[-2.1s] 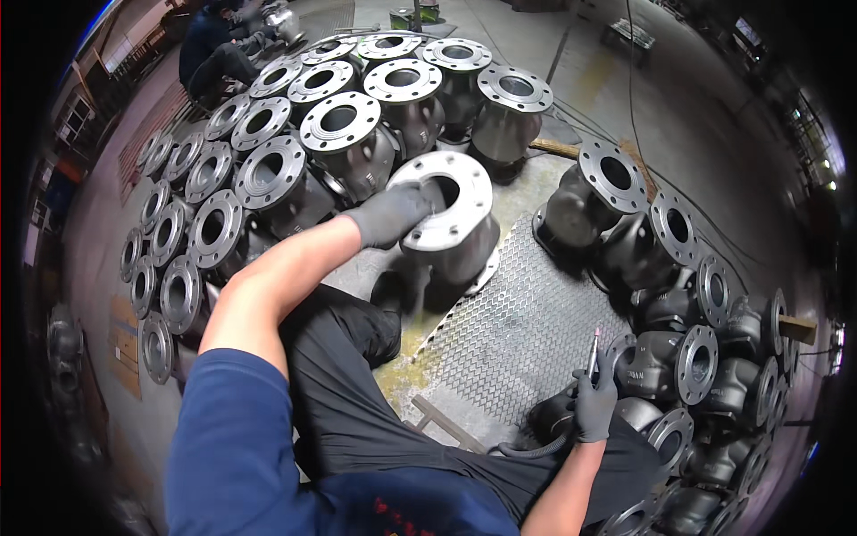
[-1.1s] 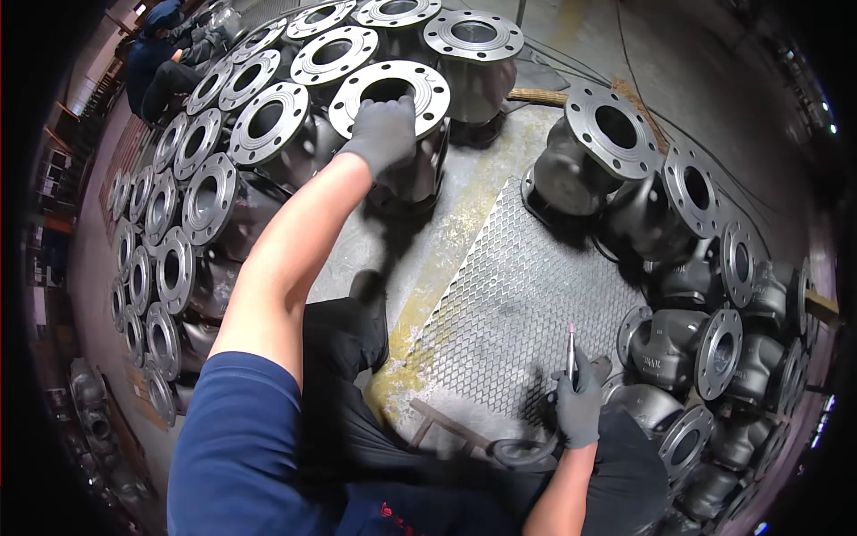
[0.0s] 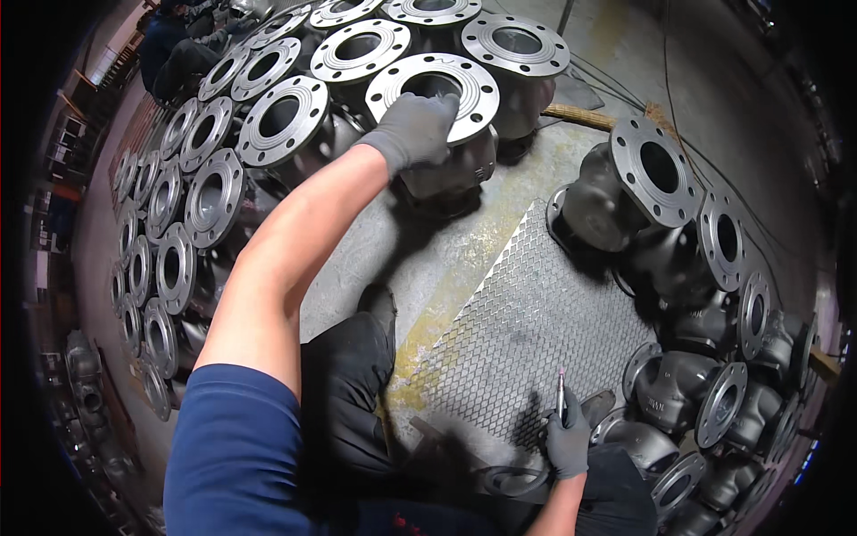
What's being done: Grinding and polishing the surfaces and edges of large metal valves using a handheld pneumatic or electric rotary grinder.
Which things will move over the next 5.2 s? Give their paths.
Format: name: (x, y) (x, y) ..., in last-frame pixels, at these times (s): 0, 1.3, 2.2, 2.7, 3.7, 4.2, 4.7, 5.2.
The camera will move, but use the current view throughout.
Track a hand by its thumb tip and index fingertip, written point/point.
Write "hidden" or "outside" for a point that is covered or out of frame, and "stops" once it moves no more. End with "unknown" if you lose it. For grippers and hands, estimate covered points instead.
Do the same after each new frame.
gray flanged metal valve body: (621, 196) (617, 208) (520, 389) (531, 384) (529, 375) (551, 382) (546, 383) (502, 369)
pink-tipped pneumatic grinder with hose: (561, 402) (566, 402) (593, 385) (593, 387) (600, 371) (638, 362) (628, 380) (594, 365)
left hand: (443, 141)/(445, 113) (607, 216)/(623, 203) (489, 426)/(523, 404) (557, 333)/(542, 298) (553, 317)/(533, 296) (552, 324)/(532, 309) (547, 320)/(527, 309) (475, 295)/(462, 296)
right hand: (557, 418)/(569, 388) (559, 422)/(573, 394) (573, 390)/(591, 375) (577, 393)/(589, 380) (577, 381)/(590, 365) (610, 362)/(627, 350) (611, 374)/(604, 377) (571, 358)/(567, 363)

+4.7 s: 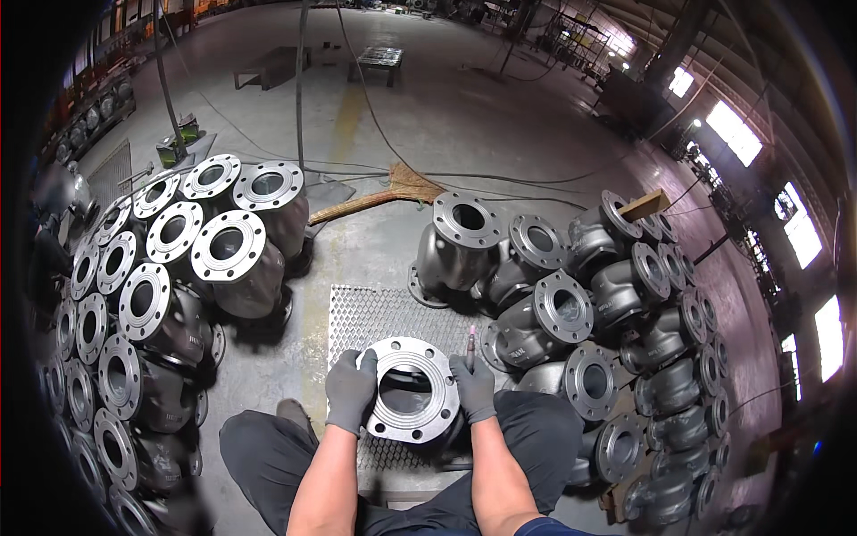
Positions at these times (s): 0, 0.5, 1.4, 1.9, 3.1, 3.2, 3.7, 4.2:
gray flanged metal valve body: (411, 395) (370, 404) (389, 415) (411, 420) (425, 375) stops
pink-tipped pneumatic grinder with hose: (470, 354) (423, 358) (433, 364) (461, 369) (506, 320) (510, 321) (511, 376) (491, 369)
left hand: (370, 352)/(359, 357) (317, 366)/(314, 376) (348, 390)/(337, 398) (386, 410)/(368, 420) (433, 337)/(431, 332) (443, 333)/(441, 327) (455, 334)/(438, 343) (456, 331)/(438, 345)
right hand: (451, 358)/(454, 365) (401, 363)/(406, 370) (417, 381)/(427, 380) (445, 387)/(452, 386) (489, 330)/(493, 334) (500, 332)/(504, 333) (524, 385)/(505, 370) (506, 383)/(491, 380)

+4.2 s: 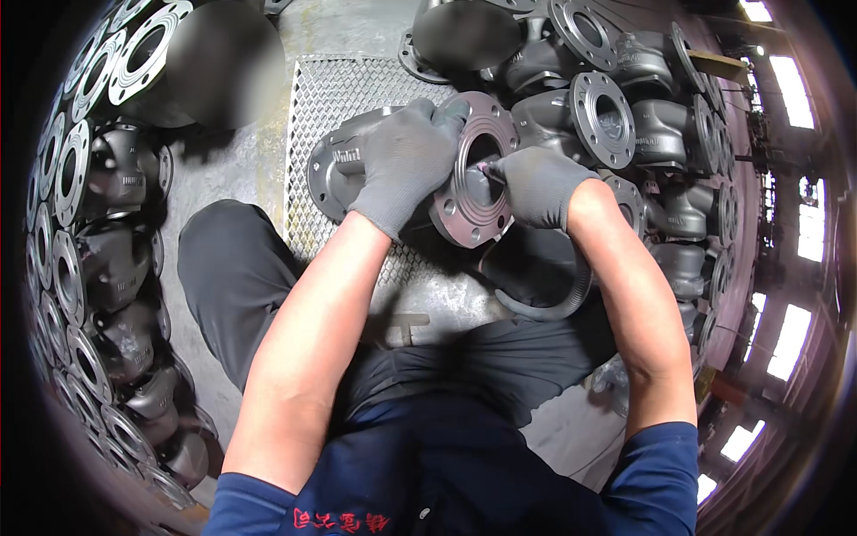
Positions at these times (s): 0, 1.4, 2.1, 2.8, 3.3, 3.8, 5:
gray flanged metal valve body: (415, 167) (411, 160) (345, 206) (303, 213) (303, 220) (292, 200) (288, 217)
pink-tipped pneumatic grinder with hose: (501, 172) (532, 157) (415, 137) (304, 235) (434, 177) (414, 190) (412, 198)
left hand: (460, 107)/(430, 125) (411, 98)/(398, 111) (301, 145)/(300, 164) (276, 234)/(250, 213) (231, 202)/(241, 210) (188, 197)/(209, 202) (187, 238)/(206, 236)
right hand: (520, 195)/(499, 186) (519, 168)/(511, 172) (402, 172)/(411, 153) (295, 268)/(302, 230) (431, 197)/(431, 170) (417, 204)/(414, 181) (419, 213)/(417, 189)

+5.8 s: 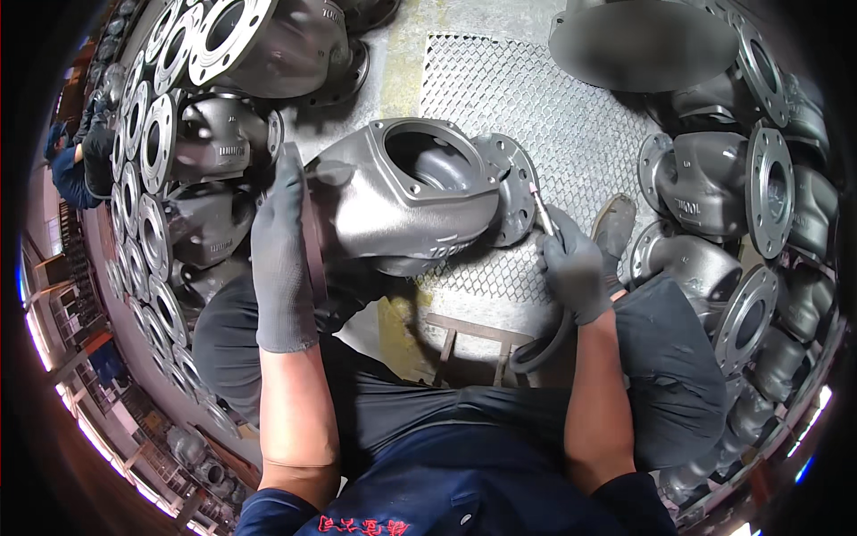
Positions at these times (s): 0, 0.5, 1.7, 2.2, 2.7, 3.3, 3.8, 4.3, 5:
gray flanged metal valve body: (404, 198) (394, 189) (381, 183) (383, 183) (385, 179) (404, 188) stops
pink-tipped pneumatic grinder with hose: (545, 218) (527, 161) (485, 152) (485, 152) (511, 143) (536, 179) (523, 173) (519, 172) (526, 177)
left hand: (287, 164)/(317, 163) (325, 145)/(331, 158) (343, 145)/(340, 147) (342, 145)/(339, 145) (343, 148)/(335, 146) (274, 172)/(285, 152) (261, 171)/(273, 155) (263, 174)/(273, 156) (268, 172)/(278, 153)
right hand: (550, 238)/(549, 208) (540, 172)/(526, 156) (489, 172)/(497, 167) (501, 166)/(498, 165) (523, 159)/(508, 146) (570, 181)/(547, 181) (559, 170)/(539, 169) (550, 176)/(536, 173) (560, 180)/(545, 178)

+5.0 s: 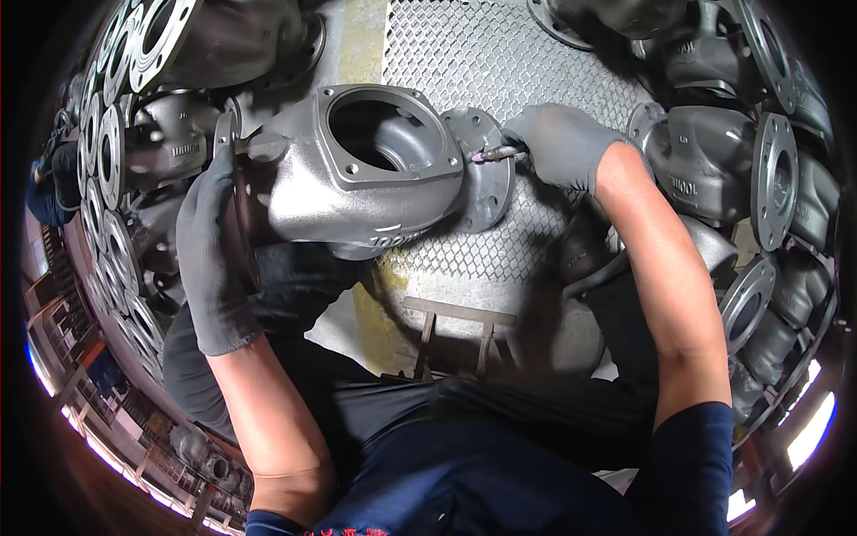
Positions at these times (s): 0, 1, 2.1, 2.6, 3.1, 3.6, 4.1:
gray flanged metal valve body: (362, 174) (364, 176) (366, 224) (370, 238) (368, 240) (369, 231) (369, 241)
pink-tipped pneumatic grinder with hose: (503, 153) (528, 133) (503, 226) (372, 276) (379, 266) (385, 252) (433, 223)
left hand: (213, 178)/(225, 152) (216, 160)/(239, 141) (323, 280)/(295, 242) (331, 279)/(300, 256) (331, 276)/(301, 260) (336, 266)/(302, 249) (335, 270)/(302, 256)
right hand: (542, 156)/(525, 154) (550, 146)/(535, 130) (507, 261)/(507, 209) (402, 306)/(382, 253) (400, 290)/(372, 236) (404, 283)/(382, 234) (449, 248)/(430, 195)

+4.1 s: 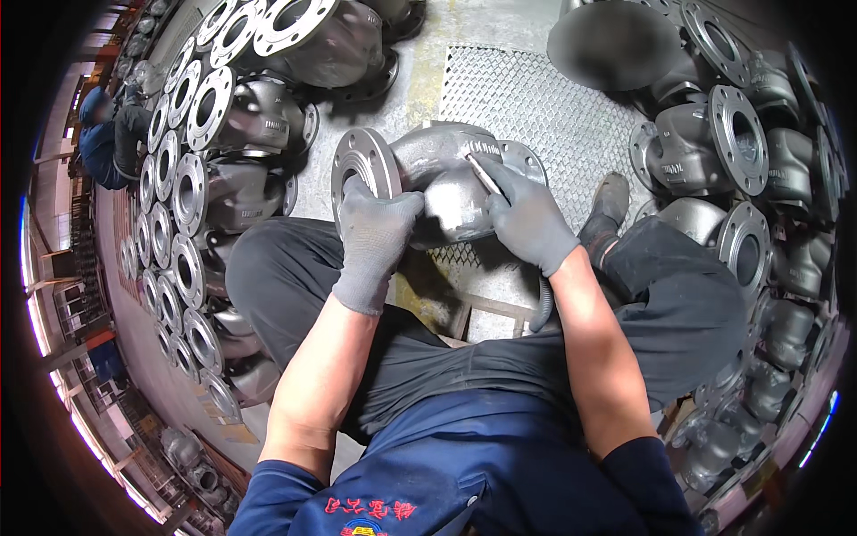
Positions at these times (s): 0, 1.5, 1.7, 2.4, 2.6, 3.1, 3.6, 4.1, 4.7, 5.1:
gray flanged metal valve body: (439, 184) (432, 173) (432, 164) (430, 164) (430, 162) (431, 159) (435, 156) (429, 168) (437, 164) (437, 166)
pink-tipped pneumatic grinder with hose: (486, 180) (484, 174) (458, 173) (400, 190) (400, 191) (408, 179) (407, 187) (529, 195) (519, 187) (518, 192)
left hand: (412, 198)/(382, 194) (366, 126)/(389, 149) (349, 124)/(381, 145) (342, 135)/(372, 148) (343, 131)/(374, 144) (358, 128)/(380, 146) (365, 128)/(384, 145) (340, 137)/(353, 139) (342, 129)/(352, 134) (340, 131)/(346, 132)
right hand: (497, 199)/(485, 160) (495, 197)/(484, 158) (467, 193)/(464, 160) (401, 219)/(404, 178) (401, 226)/(410, 171) (408, 221)/(418, 161) (412, 208)/(411, 160) (539, 210)/(530, 190) (522, 200)/(518, 181) (520, 206)/(518, 186)

